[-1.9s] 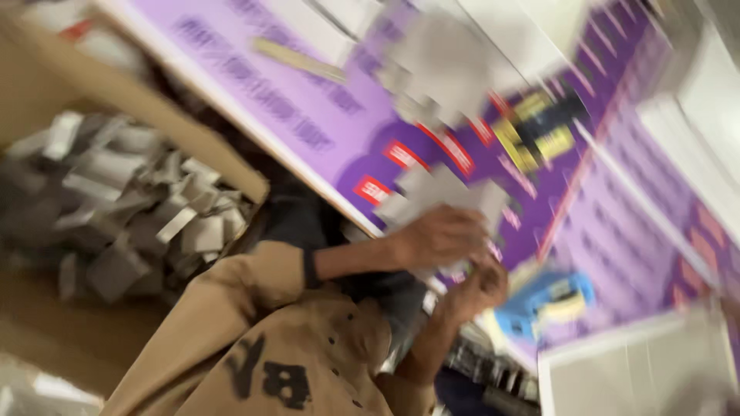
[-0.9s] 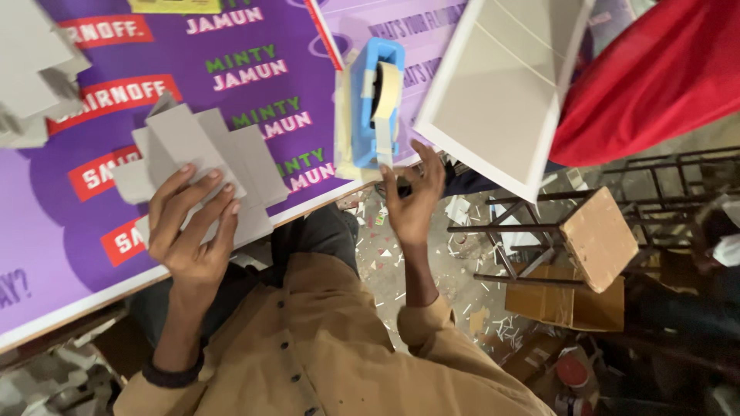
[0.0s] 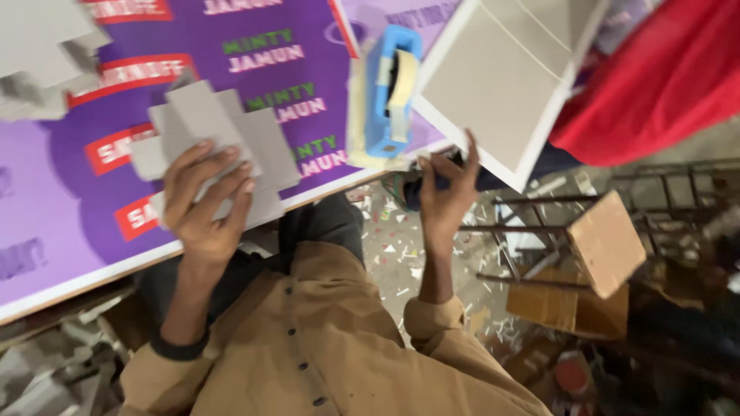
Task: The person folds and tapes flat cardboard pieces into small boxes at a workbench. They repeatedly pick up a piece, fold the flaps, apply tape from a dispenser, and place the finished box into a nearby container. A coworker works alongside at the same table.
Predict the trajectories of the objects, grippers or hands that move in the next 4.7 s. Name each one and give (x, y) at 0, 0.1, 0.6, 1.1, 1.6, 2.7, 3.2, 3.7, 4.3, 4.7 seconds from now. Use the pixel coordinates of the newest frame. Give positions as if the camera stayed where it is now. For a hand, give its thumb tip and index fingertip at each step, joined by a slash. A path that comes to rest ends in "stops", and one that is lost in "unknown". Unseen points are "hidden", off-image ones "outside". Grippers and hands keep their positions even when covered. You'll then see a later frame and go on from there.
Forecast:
grey cardboard box blank: (208, 133) (213, 130) (217, 139) (223, 132) (210, 141) (228, 167) (237, 148) (237, 146) (249, 174) (267, 212)
small piece of masking tape: hidden (454, 144) (304, 113) (298, 124) (290, 149) hidden (278, 188) (284, 174) (292, 156) (306, 175)
small piece of masking tape: hidden (389, 166) (260, 183) hidden hidden hidden hidden hidden hidden hidden
left hand: (253, 174)/(251, 162) (246, 174)/(249, 161) (259, 203)/(251, 171) (252, 190)/(231, 151) (237, 198)/(201, 180) (238, 207)/(227, 191) (254, 210)/(246, 178) (260, 202)/(243, 169) (253, 214)/(210, 174) (260, 236)/(241, 198)
right hand: (422, 159)/(473, 130) (388, 173)/(455, 133) (264, 175)/(312, 109) (272, 164)/(291, 124) (271, 177)/(275, 133) (276, 201)/(284, 170) (273, 184)/(306, 128) (278, 189)/(297, 147) (278, 199)/(301, 155) (317, 221)/(313, 176)

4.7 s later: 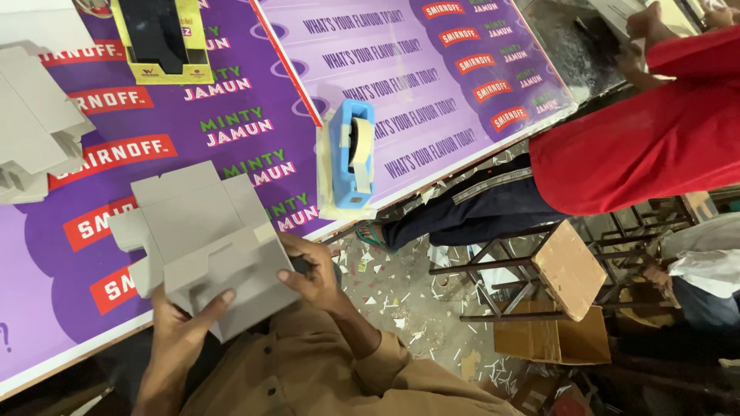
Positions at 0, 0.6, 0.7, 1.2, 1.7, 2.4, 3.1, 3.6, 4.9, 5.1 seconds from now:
grey cardboard box blank: (229, 275) (225, 270) (225, 272) (212, 283) (226, 275) (215, 287) (179, 225) (177, 207) (179, 210) (185, 206)
small piece of masking tape: (264, 233) (262, 232) (264, 235) (252, 253) (266, 235) (244, 233) (161, 184) (161, 169) (160, 174) (164, 167)
left hand: (223, 300)/(201, 266) (219, 286)/(199, 265) (227, 290)/(207, 270) (222, 281)/(190, 269) (205, 288)/(159, 253) (231, 301)/(195, 248) (220, 237)/(171, 218) (208, 245)/(206, 221) (202, 249)/(200, 219) (201, 247)/(199, 218)
right hand: (279, 276)/(271, 234) (278, 258)/(267, 231) (278, 257)/(272, 232) (259, 279)/(259, 247) (271, 251)/(269, 226) (259, 261)/(259, 234) (221, 241)/(200, 236) (225, 227)/(223, 235) (230, 233)/(226, 229) (235, 230)/(228, 230)

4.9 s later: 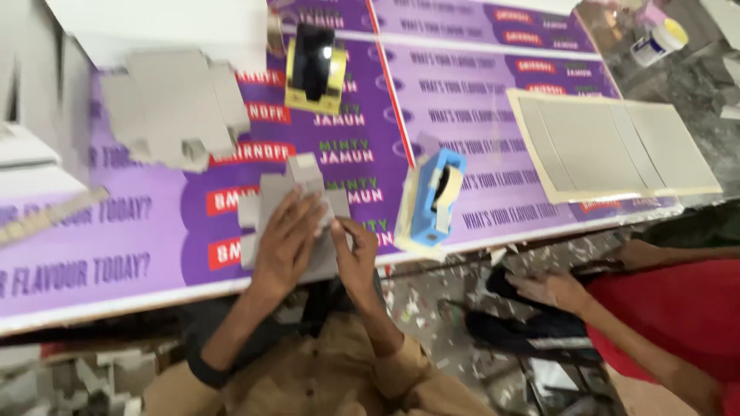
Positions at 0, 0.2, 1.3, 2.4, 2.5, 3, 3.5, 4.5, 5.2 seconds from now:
right hand: (335, 222)/(332, 219) (339, 221)/(333, 220) (441, 204)/(407, 205) (368, 207)/(367, 164) (365, 201)/(365, 152) (370, 175)/(372, 129) (489, 78)/(443, 65) (401, 149)/(369, 156) (370, 162)/(354, 166)

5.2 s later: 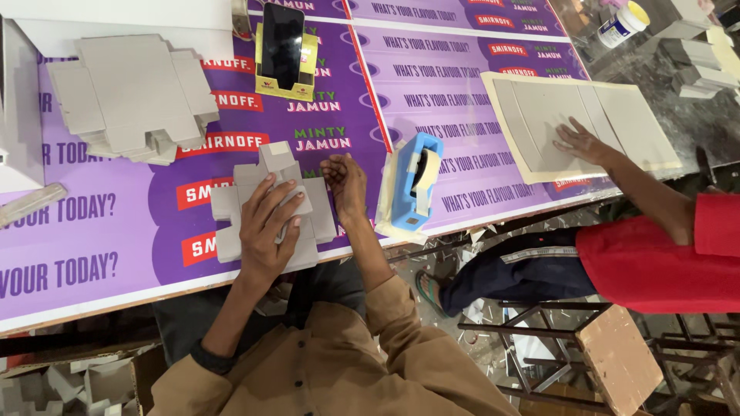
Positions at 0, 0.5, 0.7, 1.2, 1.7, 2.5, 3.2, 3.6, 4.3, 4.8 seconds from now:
small piece of masking tape: (279, 149) (281, 156) (280, 155) (285, 152) (278, 154) (289, 150) (284, 146) (293, 144) (288, 146) (280, 159)
small piece of masking tape: hidden hidden hidden hidden hidden hidden (462, 192) (468, 214) (350, 163) (312, 199)
small piece of masking tape: hidden hidden hidden hidden hidden hidden hidden (426, 231) (309, 207) (292, 218)
left hand: (297, 216)/(301, 198) (295, 215)/(297, 196) (297, 217)/(300, 197) (301, 219)/(300, 200) (308, 214)/(303, 199) (310, 214)/(305, 198) (304, 209)/(304, 194) (308, 207)/(312, 193) (306, 233)/(294, 205) (310, 218)/(310, 190)
right hand: (350, 155)/(333, 160) (351, 157)/(335, 161) (348, 180)/(338, 175) (445, 216)/(452, 205) (431, 201)/(426, 202) (439, 238)/(446, 236) (428, 208)/(465, 196) (433, 238)/(478, 211) (310, 213)/(355, 165) (305, 234)/(320, 198)

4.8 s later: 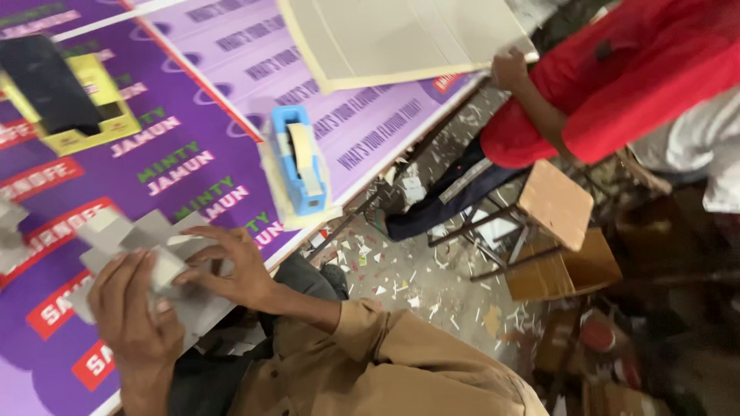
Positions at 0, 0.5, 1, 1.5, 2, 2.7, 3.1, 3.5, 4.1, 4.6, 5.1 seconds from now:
grey cardboard box blank: (129, 248) (139, 256) (144, 252) (133, 249) (139, 245) (146, 242) (145, 250) (78, 377) hidden hidden hidden
grey cardboard box blank: hidden hidden hidden hidden hidden hidden hidden (118, 280) (170, 283) (178, 270) (227, 286)
small piece of masking tape: (180, 239) (188, 219) (189, 230) (190, 241) (176, 265) hidden hidden hidden hidden hidden hidden
small piece of masking tape: (165, 270) (158, 263) (149, 255) (94, 217) (103, 214) (112, 210) (115, 212) hidden hidden hidden hidden
left hand: (163, 276)/(155, 240) (170, 285)/(133, 273) (147, 286)/(124, 271) (147, 280)/(136, 274) (161, 286)/(139, 277) (188, 287)/(172, 273) (198, 298)/(117, 281) (203, 313)/(168, 298) (176, 304)/(131, 290) (146, 316)/(95, 305) (180, 286)/(189, 260)
right hand: (191, 280)/(190, 234) (192, 285)/(201, 213) (190, 282)/(165, 239) (189, 261)/(188, 235) (179, 268)/(185, 217) (202, 275)/(211, 247) (161, 285)/(163, 231) (153, 360)/(128, 304) (216, 259)/(228, 221) (228, 250)/(241, 205) (263, 234)/(247, 234)

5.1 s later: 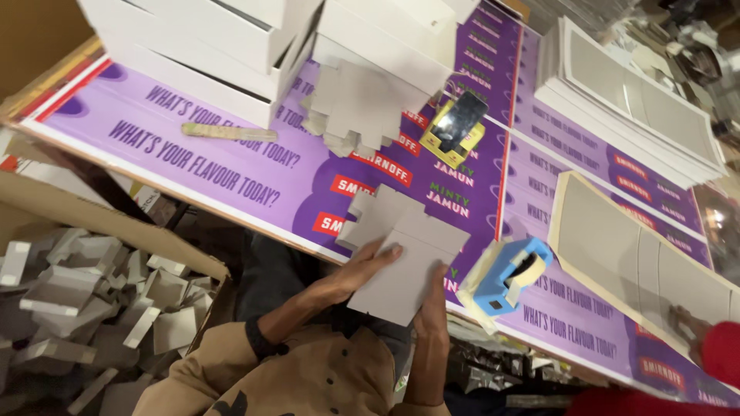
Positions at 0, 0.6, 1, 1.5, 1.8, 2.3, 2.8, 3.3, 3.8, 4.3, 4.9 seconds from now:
grey cardboard box blank: (405, 268) (410, 232) (408, 267) (428, 242) (419, 223) (429, 213) (429, 209) (427, 210) (434, 206) (432, 208) (445, 208)
left hand: (401, 241)/(401, 235) (368, 217)/(339, 188) (383, 230)/(387, 243) (407, 238)/(411, 210) (411, 249)/(427, 223) (414, 241)/(428, 229) stops
right hand: (444, 268)/(424, 258) (420, 288)/(438, 264) (434, 300)/(406, 269) (402, 265)/(416, 245) (409, 250)/(414, 233) (411, 244)/(409, 242) (411, 245)/(420, 241) (411, 246)/(419, 244) (499, 297)/(515, 291) (511, 284)/(505, 288) (530, 307)/(547, 304)

